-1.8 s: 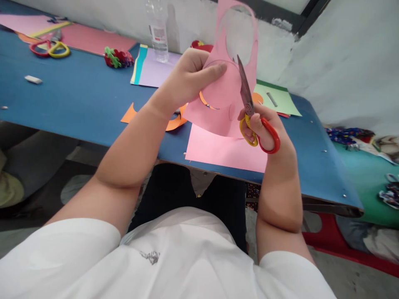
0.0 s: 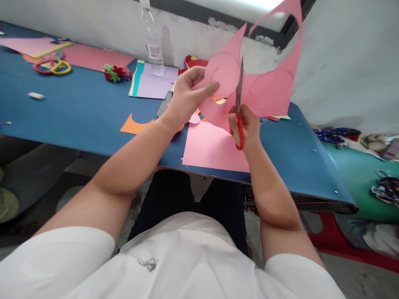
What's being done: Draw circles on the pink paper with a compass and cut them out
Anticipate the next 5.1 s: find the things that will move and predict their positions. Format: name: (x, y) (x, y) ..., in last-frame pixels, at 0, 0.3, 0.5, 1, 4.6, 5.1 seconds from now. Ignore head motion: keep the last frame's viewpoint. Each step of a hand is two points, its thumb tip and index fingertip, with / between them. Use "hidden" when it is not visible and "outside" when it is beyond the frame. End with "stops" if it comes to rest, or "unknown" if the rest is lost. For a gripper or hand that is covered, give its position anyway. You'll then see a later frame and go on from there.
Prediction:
pink paper with drawn circles: (246, 87) (248, 90) (248, 94) (248, 96) (222, 102) (221, 102)
left hand: (223, 82)/(229, 84) (223, 76)/(228, 81) (223, 81)/(226, 68) (221, 86)/(221, 51) (220, 74)/(213, 60) (215, 73)/(215, 53)

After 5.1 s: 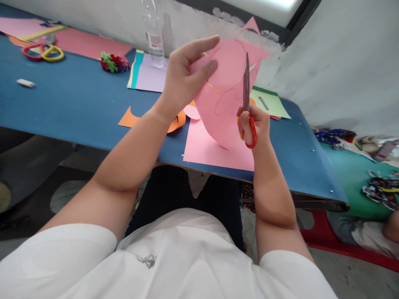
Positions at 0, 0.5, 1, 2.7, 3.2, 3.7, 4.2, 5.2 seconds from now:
pink paper with drawn circles: (226, 98) (221, 99) (222, 102) (214, 110) (215, 111) (215, 115) stops
left hand: (222, 66)/(222, 45) (225, 59)/(214, 52) (222, 70)/(221, 57) (219, 76)/(221, 56) (222, 87)/(224, 61) (218, 92)/(223, 51) (217, 89)/(222, 49) (220, 74)/(222, 49)

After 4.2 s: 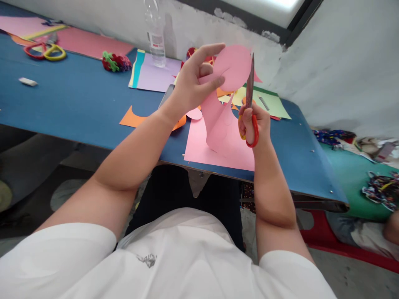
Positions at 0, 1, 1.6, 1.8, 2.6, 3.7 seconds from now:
red and yellow scissors: (249, 109) (249, 109) (249, 107) (239, 111) (257, 107) (259, 108)
pink paper with drawn circles: (216, 115) (218, 115) (224, 121) (225, 121) (239, 107) (241, 105)
pink paper circle: (233, 68) (231, 66) (228, 68) (224, 74) (199, 103) hidden
left hand: (218, 89)/(224, 49) (221, 74)/(223, 50) (215, 79)/(217, 52) (215, 84)/(219, 70) (207, 95)/(200, 97) (202, 118)/(200, 117)
right hand: (244, 107)/(239, 119) (242, 107)/(242, 122) (237, 108)/(240, 118) (221, 122)/(234, 119) (241, 106)/(246, 106) (240, 103)/(245, 102)

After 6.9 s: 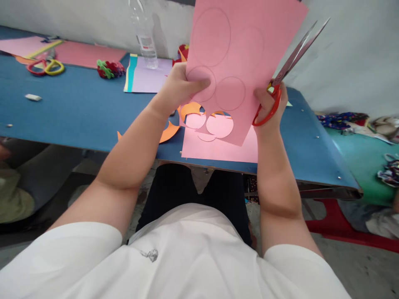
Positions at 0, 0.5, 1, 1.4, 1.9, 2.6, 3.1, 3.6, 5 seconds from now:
red and yellow scissors: hidden hidden (276, 86) (275, 85) (275, 85) (247, 95) (232, 105) (240, 98) (242, 97)
pink paper with drawn circles: hidden (236, 61) (237, 54) (235, 54) (235, 53) (203, 29) (184, 6) (207, 25) (215, 31)

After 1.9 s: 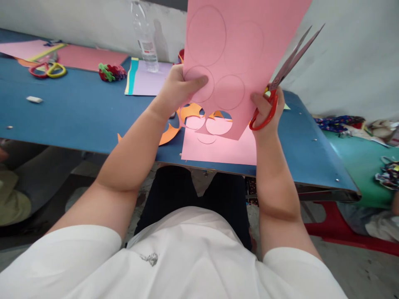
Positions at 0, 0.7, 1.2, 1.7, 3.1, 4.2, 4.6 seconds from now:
red and yellow scissors: (273, 89) (246, 98) (231, 108) (239, 101) (242, 100) (245, 98) (246, 98)
pink paper with drawn circles: (234, 58) (203, 35) (185, 14) (208, 32) (214, 37) (222, 47) (222, 48)
left hand: (213, 81)/(210, 77) (193, 61)/(187, 58) (187, 55)/(185, 55) (208, 79)/(203, 77) (213, 87)/(206, 77) (216, 90)/(213, 92) (217, 94)/(216, 90)
right hand: (251, 93)/(262, 90) (228, 101)/(237, 102) (214, 109)/(225, 111) (221, 100)/(231, 105) (238, 93)/(231, 106) (242, 92)/(235, 106) (243, 92)/(237, 107)

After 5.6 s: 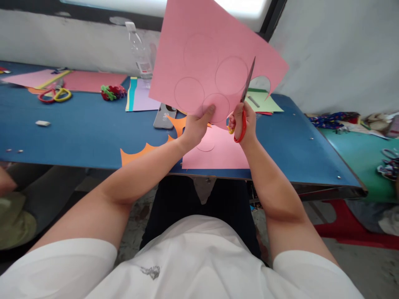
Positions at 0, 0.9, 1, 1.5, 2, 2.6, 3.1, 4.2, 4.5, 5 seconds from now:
pink paper with drawn circles: (212, 63) (211, 57) (211, 57) (209, 58) (208, 56) (208, 55) (207, 54) (202, 51) (198, 51) (199, 48)

